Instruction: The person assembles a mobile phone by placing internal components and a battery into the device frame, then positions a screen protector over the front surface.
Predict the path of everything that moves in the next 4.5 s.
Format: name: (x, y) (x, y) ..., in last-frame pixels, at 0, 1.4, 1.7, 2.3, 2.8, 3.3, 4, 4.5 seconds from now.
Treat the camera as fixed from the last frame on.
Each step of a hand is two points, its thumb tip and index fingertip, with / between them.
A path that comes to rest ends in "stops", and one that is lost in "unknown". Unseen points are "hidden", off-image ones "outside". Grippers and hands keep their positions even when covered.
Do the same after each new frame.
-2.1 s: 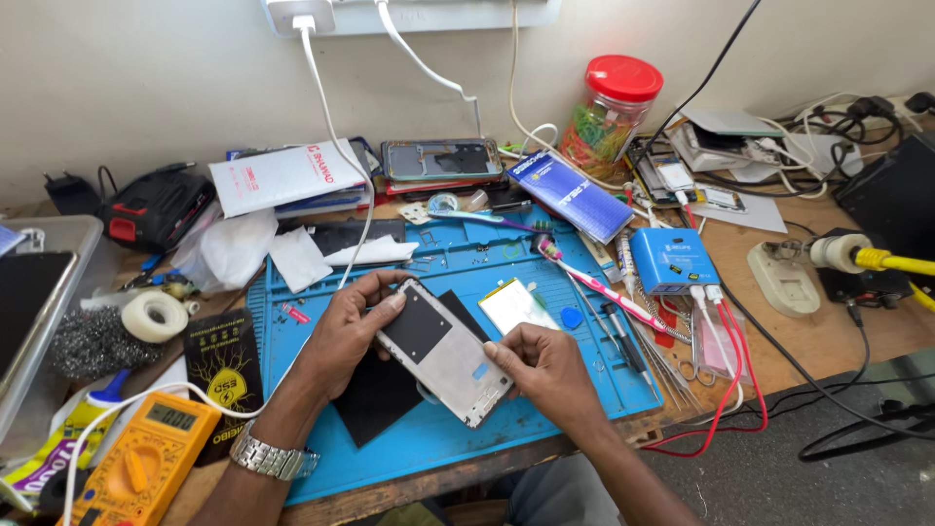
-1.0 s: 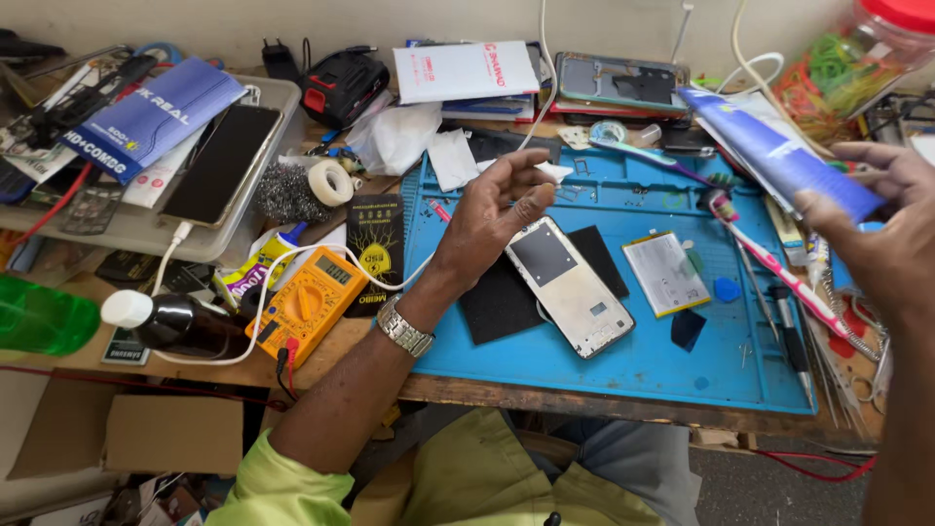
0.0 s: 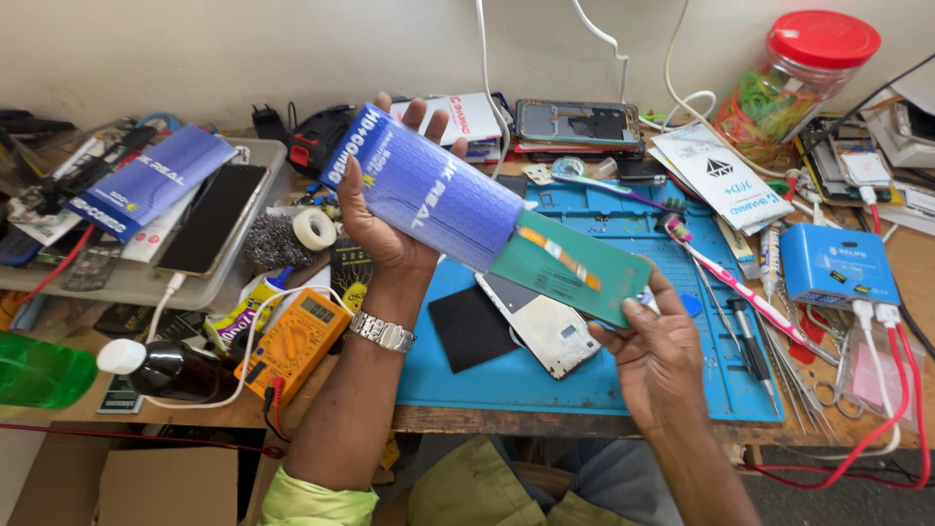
blue JK Real display sleeve: (424, 187) (408, 244) stops
green-backed phone display with orange flex cable: (562, 266) (525, 174) (525, 168) (519, 168) (519, 182) (525, 183) stops
left hand: (348, 161)/(383, 99) (520, 198)/(532, 192) (518, 197)/(530, 183) (513, 199)/(523, 180) (510, 197)/(525, 192) (527, 220)/(529, 198) (520, 218)/(527, 202) (520, 217)/(526, 204)
right hand: (633, 302)/(637, 265) (566, 221)/(553, 201) (549, 245)/(543, 224) (548, 261)/(540, 231) (542, 264)/(537, 227) (546, 244)/(544, 229) stops

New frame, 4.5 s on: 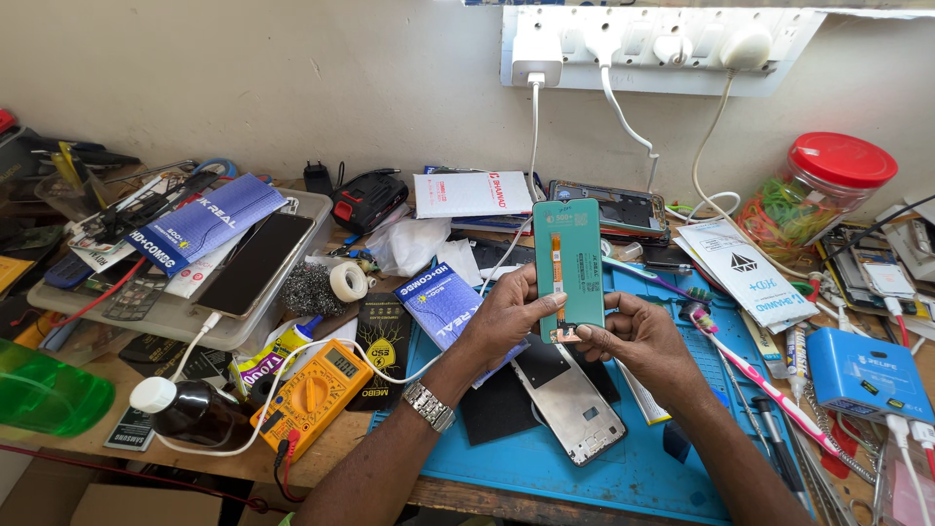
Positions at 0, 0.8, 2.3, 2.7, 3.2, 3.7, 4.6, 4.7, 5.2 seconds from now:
green-backed phone display with orange flex cable: (568, 269) (555, 283) (612, 292) stops
left hand: (562, 297)/(568, 284) (542, 275)/(553, 264) (578, 305)/(583, 297) stops
right hand: (584, 331)/(582, 315) (576, 341)/(571, 326) (611, 311)/(610, 302) stops

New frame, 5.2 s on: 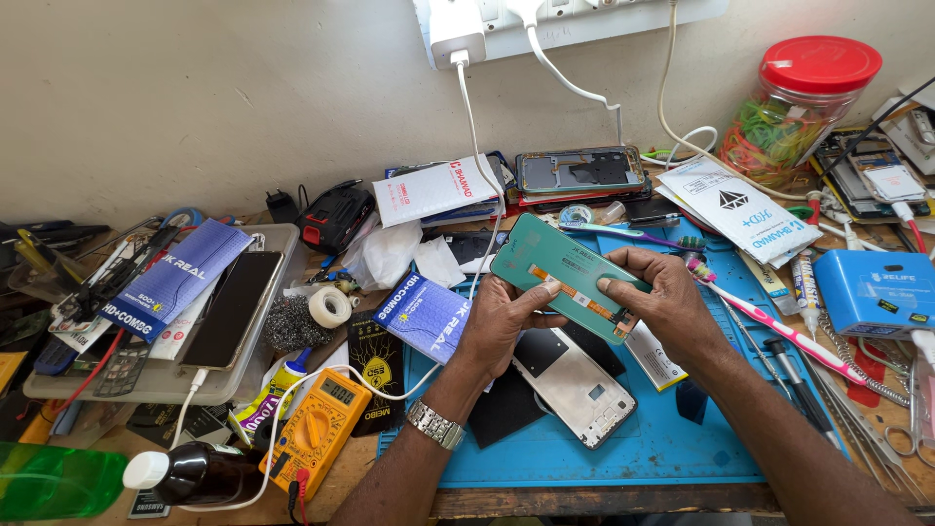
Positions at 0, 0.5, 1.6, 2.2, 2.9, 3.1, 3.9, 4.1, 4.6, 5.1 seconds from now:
silver phone frame with circuit board: (576, 384) (576, 384) (517, 342) (558, 324) (495, 318) (492, 315) (489, 310) (489, 307) (491, 301) (497, 322)
green-backed phone display with orange flex cable: (570, 278) (542, 301) (572, 386) (503, 466) stops
left hand: (555, 285)/(558, 278) (534, 264)/(539, 240) (496, 268)/(500, 270) (511, 258)/(517, 259) (403, 276)/(486, 221) (404, 277)/(487, 222) (415, 276)/(498, 225) (419, 278)/(498, 223) (430, 273)/(504, 222) (424, 263)/(503, 224)
right hand: (600, 285)/(594, 276) (623, 260)/(561, 270) (640, 351)/(625, 333) (643, 343)/(628, 335) (539, 379)/(530, 358) (531, 370)/(516, 343) (498, 335)/(494, 300) (499, 330)/(492, 296) (501, 329)/(496, 273) (552, 327)/(544, 274)

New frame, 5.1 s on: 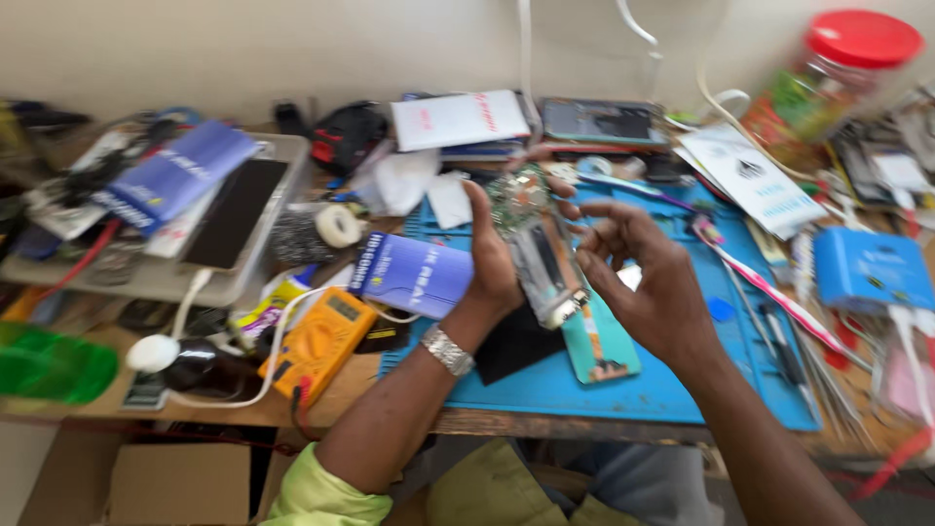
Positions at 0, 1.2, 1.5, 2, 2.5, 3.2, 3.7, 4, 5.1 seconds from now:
silver phone frame with circuit board: (536, 245) (540, 241) (533, 243) (532, 231) (530, 232) (534, 236) (532, 236) (542, 246) (568, 193)
left hand: (460, 184)/(545, 155) (465, 172)/(557, 149) (452, 176)/(542, 144) (448, 197)/(526, 141) (448, 196)/(522, 141) (458, 184)/(535, 143) (454, 173)/(542, 149) (454, 179)/(545, 152) (541, 197)/(548, 174)
right hand: (582, 264)/(583, 209) (550, 242)/(561, 244) (560, 291)/(557, 267) (554, 298)/(559, 258) (554, 302)/(558, 249) (542, 290)/(551, 289) (583, 261)/(589, 266) (582, 259)/(587, 263) (603, 380)/(639, 282)

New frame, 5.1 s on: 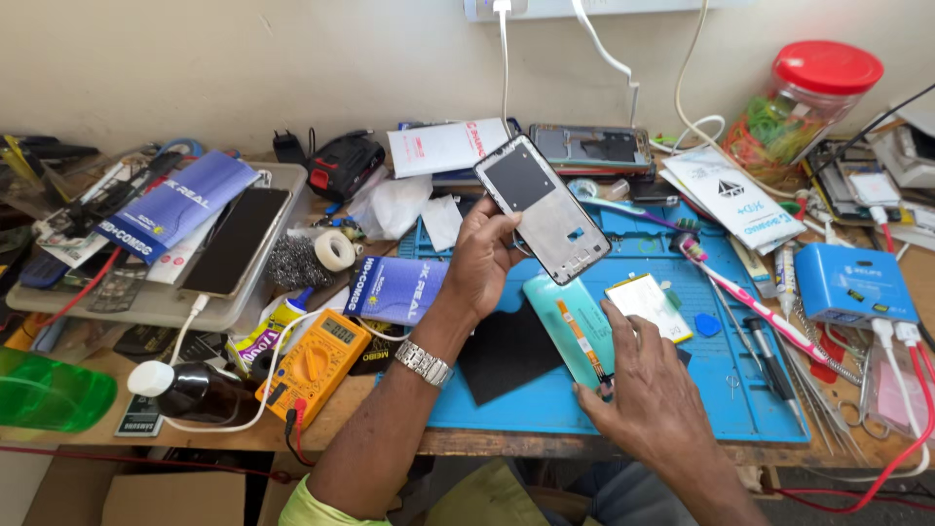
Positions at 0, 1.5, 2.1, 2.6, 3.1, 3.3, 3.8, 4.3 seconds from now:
silver phone frame with circuit board: (542, 210) (577, 235) (568, 228) (572, 233) (553, 227) (556, 236) hidden hidden
green-backed phone display with orange flex cable: (576, 332) (730, 276) (659, 269) (600, 236) (510, 238) (514, 234) (530, 237) (571, 219)
left hand: (517, 214)/(524, 193) (559, 238)/(569, 214) (550, 232)/(564, 213) (553, 233)/(571, 218) (553, 238)/(569, 213) (554, 238)/(571, 209) (545, 235)/(563, 219) (536, 226)/(551, 210)
right hand: (579, 390)/(610, 294) (773, 294)/(732, 248) (657, 319)/(728, 240) (601, 292)/(671, 202) (555, 290)/(601, 198) (558, 288)/(592, 207) (678, 263)/(697, 224) unknown

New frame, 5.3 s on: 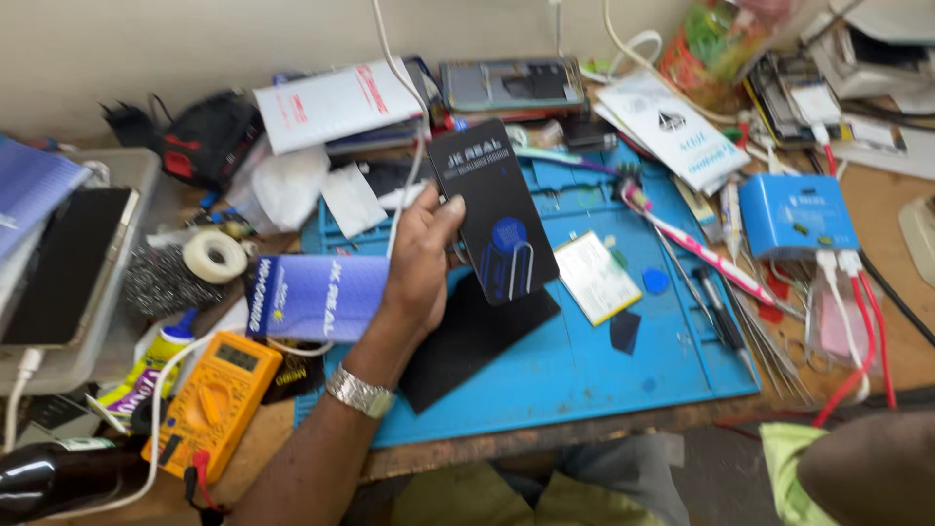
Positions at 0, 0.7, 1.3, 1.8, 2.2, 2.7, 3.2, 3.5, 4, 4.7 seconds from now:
green-backed phone display with orange flex cable: (494, 212) (496, 207) (487, 208) (503, 228) (501, 236) (496, 216) (465, 272) stops
left hand: (461, 195)/(477, 169) (464, 194)/(481, 173) (453, 201)/(472, 176) (468, 214)/(487, 193) (467, 219)/(488, 200) (458, 215)/(446, 175) (401, 210)/(484, 212) (414, 215)/(491, 214) stops

